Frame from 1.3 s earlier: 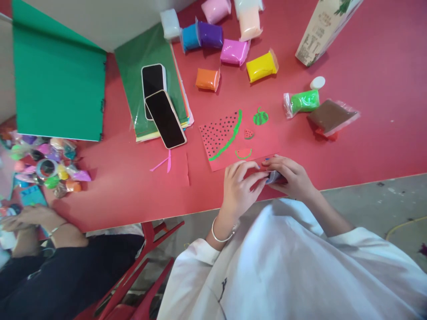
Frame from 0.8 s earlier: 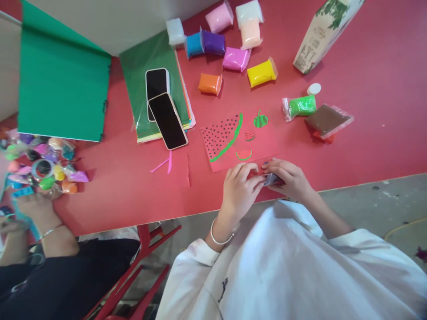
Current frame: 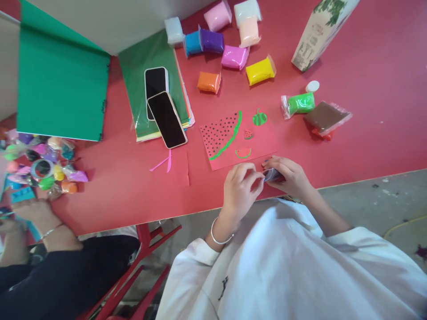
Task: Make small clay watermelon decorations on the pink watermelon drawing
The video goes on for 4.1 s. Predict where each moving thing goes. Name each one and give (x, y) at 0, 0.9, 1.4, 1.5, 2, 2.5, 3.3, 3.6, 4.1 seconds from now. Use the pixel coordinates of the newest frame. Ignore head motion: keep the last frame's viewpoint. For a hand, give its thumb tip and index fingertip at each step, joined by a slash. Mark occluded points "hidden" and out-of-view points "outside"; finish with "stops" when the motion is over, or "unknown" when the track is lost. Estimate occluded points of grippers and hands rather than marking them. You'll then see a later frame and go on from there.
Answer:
black clay packet: (273, 176) (266, 178) (260, 178) (258, 180) (256, 183) (254, 189) (267, 184) (267, 183) (272, 179)
left hand: (260, 178)/(264, 177) (249, 186)/(259, 178) (243, 185)/(255, 177) (242, 182)/(251, 175) (245, 185)/(249, 182) (242, 193)/(246, 190) (235, 196)/(238, 184) (243, 197)/(241, 184) (250, 197)/(244, 184)
right hand: (266, 178)/(264, 169) (262, 180)/(261, 172) (258, 181)/(255, 173) (256, 181)/(253, 174) (252, 185)/(250, 178) (253, 187)/(248, 183) (261, 186)/(263, 181) (262, 186)/(264, 180) (266, 184)/(269, 177)

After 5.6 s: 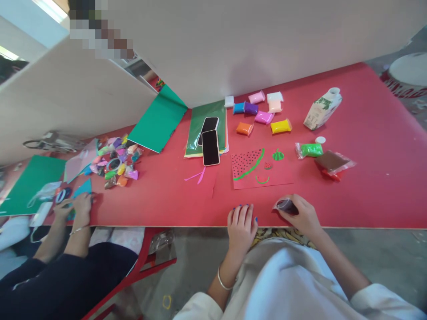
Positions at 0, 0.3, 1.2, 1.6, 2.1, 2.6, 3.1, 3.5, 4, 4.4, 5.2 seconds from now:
black clay packet: (286, 206) (286, 206) (281, 231) (287, 215) (292, 201) (293, 194) stops
left hand: (253, 220)/(254, 207) (255, 219)/(256, 206) (252, 213)/(253, 200) (253, 214)/(256, 204) (256, 214)/(259, 203) (250, 205)/(254, 195) (251, 214)/(253, 201) (251, 210)/(254, 197) (249, 210)/(254, 197) (248, 210)/(250, 197) (245, 208)/(249, 197)
right hand: (282, 208)/(282, 203) (281, 208)/(282, 203) (275, 226)/(272, 212) (254, 309)/(250, 303) (286, 205)/(286, 184) (287, 198)/(289, 179) (287, 198)/(288, 179) (287, 200)/(287, 181) stops

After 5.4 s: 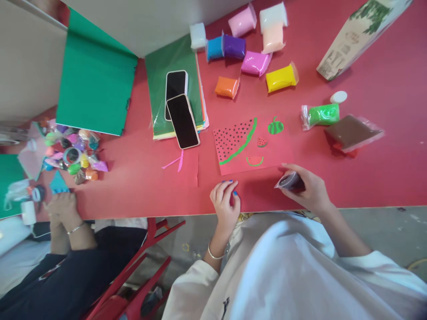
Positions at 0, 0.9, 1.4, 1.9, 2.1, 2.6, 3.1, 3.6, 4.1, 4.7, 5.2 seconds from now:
black clay packet: (291, 181) (290, 181) (290, 181) (289, 180) (289, 180) (286, 176) (285, 177) (287, 184) (278, 190) (283, 188) (285, 191)
left hand: (233, 193)/(236, 182) (252, 178)/(251, 162) (252, 177)/(250, 161) (252, 175)/(251, 161) (251, 174)/(249, 162) (251, 176)/(248, 166) (251, 175)/(249, 164) (268, 188)/(274, 183) (265, 191)/(268, 189) (260, 190)/(262, 187) (246, 194)/(252, 183)
right hand: (283, 186)/(283, 168) (282, 186)/(283, 167) (282, 185)/(283, 167) (282, 185)/(283, 167) (282, 184)/(282, 166) (280, 182)/(280, 163) (280, 182)/(279, 163) (280, 187)/(278, 172) (274, 192)/(268, 179) (282, 189)/(278, 178) (284, 191)/(281, 181)

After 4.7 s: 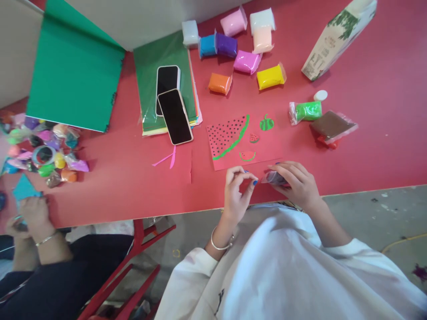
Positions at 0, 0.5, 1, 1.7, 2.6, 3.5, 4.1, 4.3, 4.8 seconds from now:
black clay packet: (275, 179) (276, 181) (271, 186) (268, 186) (261, 185) (249, 193) (251, 189) (257, 190) (276, 197)
left hand: (253, 180)/(255, 178) (239, 188)/(245, 177) (250, 197)/(262, 186) (246, 199)/(259, 189) (241, 187)/(254, 183) (237, 195)/(243, 192) (242, 190)/(245, 190) (249, 189)/(252, 189) (266, 200)/(269, 199)
right hand: (274, 180)/(270, 169) (275, 182)/(272, 172) (267, 189)/(263, 174) (265, 189)/(261, 174) (256, 189)/(252, 174) (246, 195)/(240, 181) (247, 192)/(241, 176) (254, 191)/(248, 174) (269, 199)/(265, 183)

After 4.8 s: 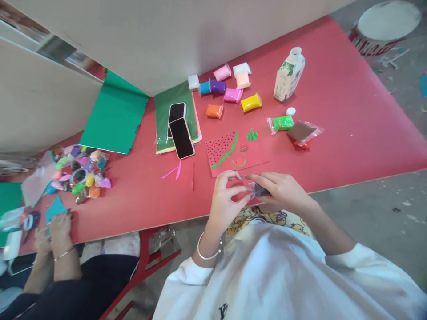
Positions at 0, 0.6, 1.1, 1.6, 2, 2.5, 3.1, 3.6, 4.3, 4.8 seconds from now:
black clay packet: (260, 190) (262, 200) (258, 196) (257, 194) (254, 191) (254, 192) (252, 187) stops
left hand: (251, 192)/(253, 190) (251, 201)/(254, 198) (249, 198)/(250, 197) (245, 197)/(249, 193) (244, 195)/(250, 195) (241, 193)/(252, 196) (245, 191)/(247, 189) (246, 193)/(247, 192) (238, 189)/(239, 186) (233, 186)/(237, 184)
right hand: (256, 194)/(250, 179) (257, 204)/(250, 187) (252, 202)/(246, 185) (251, 200)/(246, 184) (248, 197)/(244, 181) (248, 199)/(243, 182) (249, 196)/(244, 178) stops

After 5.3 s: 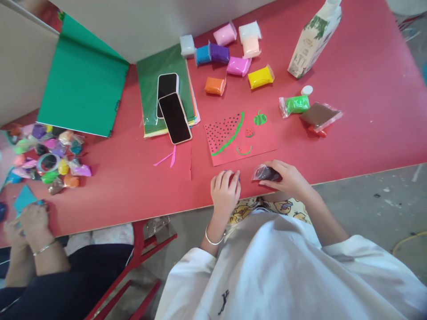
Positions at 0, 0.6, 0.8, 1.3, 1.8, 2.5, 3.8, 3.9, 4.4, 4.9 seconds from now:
black clay packet: (266, 173) (267, 173) (264, 175) (264, 183) (262, 188) (263, 189) (259, 188) (260, 188) (260, 186) (261, 189)
left hand: (237, 182)/(241, 173) (237, 183)/(239, 171) (238, 183)/(244, 175) (246, 184)/(259, 181) (255, 190)/(258, 187) (253, 192)/(254, 194) (247, 192)/(250, 189) (247, 192)/(250, 188) (250, 191)/(253, 187) (253, 193)/(253, 192)
right hand: (261, 182)/(261, 168) (261, 181)/(262, 167) (260, 183)/(260, 170) (259, 192)/(256, 177) (260, 196)/(254, 181) (259, 198)/(251, 183) stops

